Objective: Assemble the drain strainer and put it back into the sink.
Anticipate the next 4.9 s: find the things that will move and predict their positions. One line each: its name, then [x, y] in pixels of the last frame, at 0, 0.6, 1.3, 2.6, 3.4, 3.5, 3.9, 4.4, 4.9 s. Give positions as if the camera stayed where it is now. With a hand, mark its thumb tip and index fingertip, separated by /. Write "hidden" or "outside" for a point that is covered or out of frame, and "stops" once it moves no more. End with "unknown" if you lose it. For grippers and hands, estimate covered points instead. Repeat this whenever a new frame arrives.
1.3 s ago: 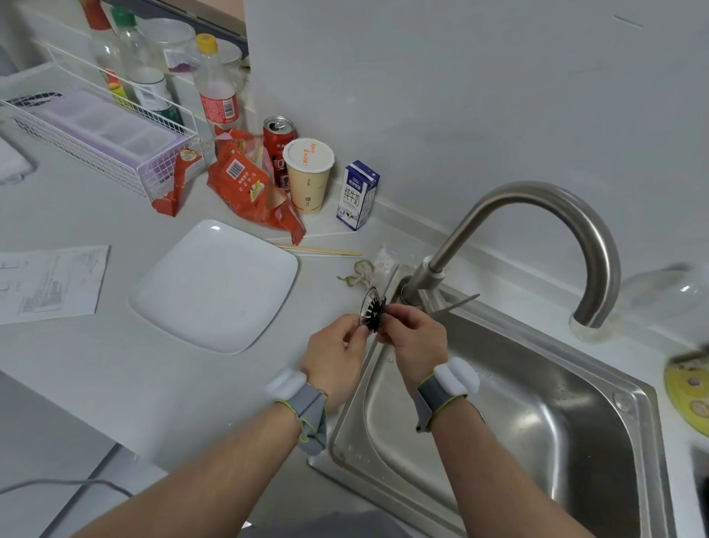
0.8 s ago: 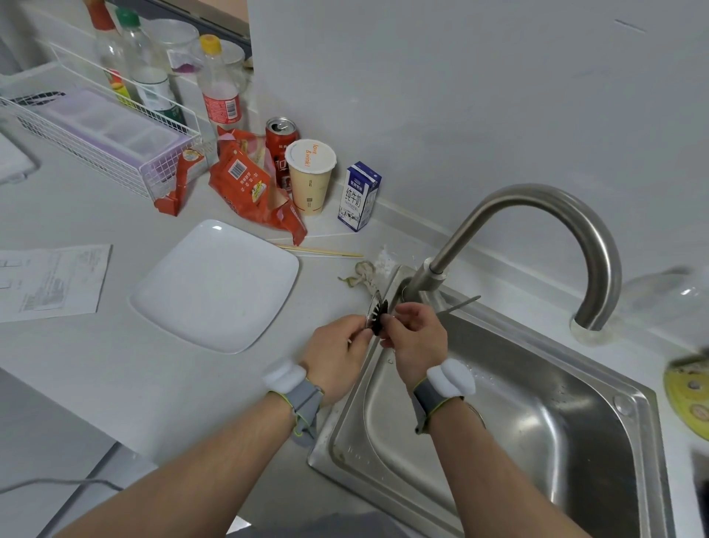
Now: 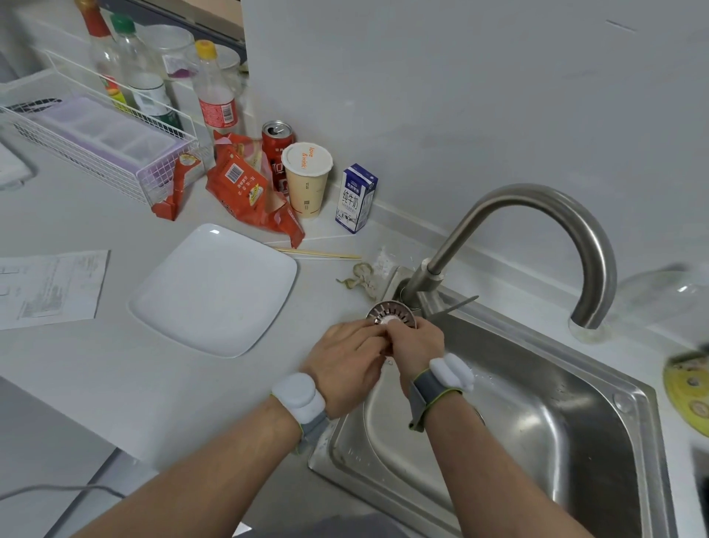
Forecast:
round metal drain strainer with black stopper: [391, 318] [397, 327] [388, 311] [380, 311] [374, 313] [373, 312] [377, 317] [395, 334] [444, 381]
left hand: [380, 352]/[385, 343] [337, 362]/[343, 358] [380, 323]/[381, 311] [372, 317]/[373, 312] [373, 315]/[373, 313] [370, 315]/[371, 311] [369, 319]/[370, 319] [390, 340]/[390, 339] [440, 382]/[442, 383]
right hand: [386, 326]/[384, 327] [393, 331]/[390, 327] [390, 318]/[386, 304] [388, 314]/[380, 302] [385, 316]/[378, 307] [386, 318]/[377, 307] [384, 303]/[387, 332] [399, 332]/[400, 335] [448, 387]/[435, 390]

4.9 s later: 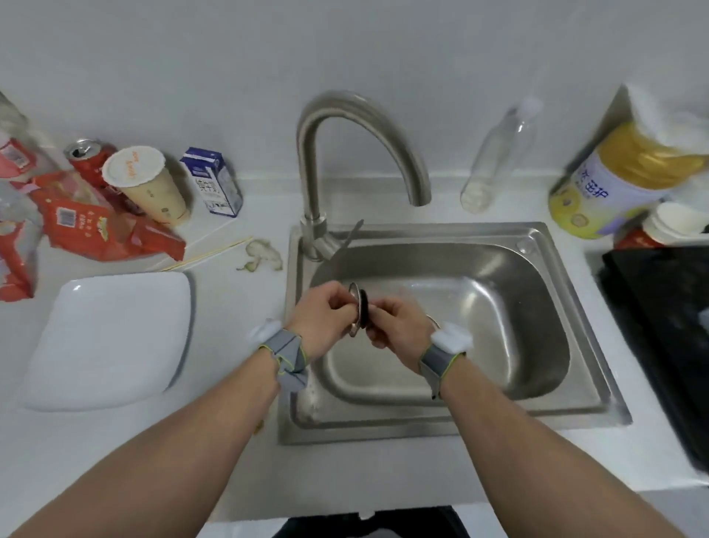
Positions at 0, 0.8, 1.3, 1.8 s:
round metal drain strainer with black stopper: [359, 308] [416, 337] stops
left hand: [353, 312]/[354, 311] [411, 337]/[409, 337] [414, 343]/[407, 337] [410, 344]/[407, 345]
right hand: [367, 311]/[358, 319] [436, 353]/[444, 341] [428, 353]/[433, 342] [424, 365]/[425, 350]

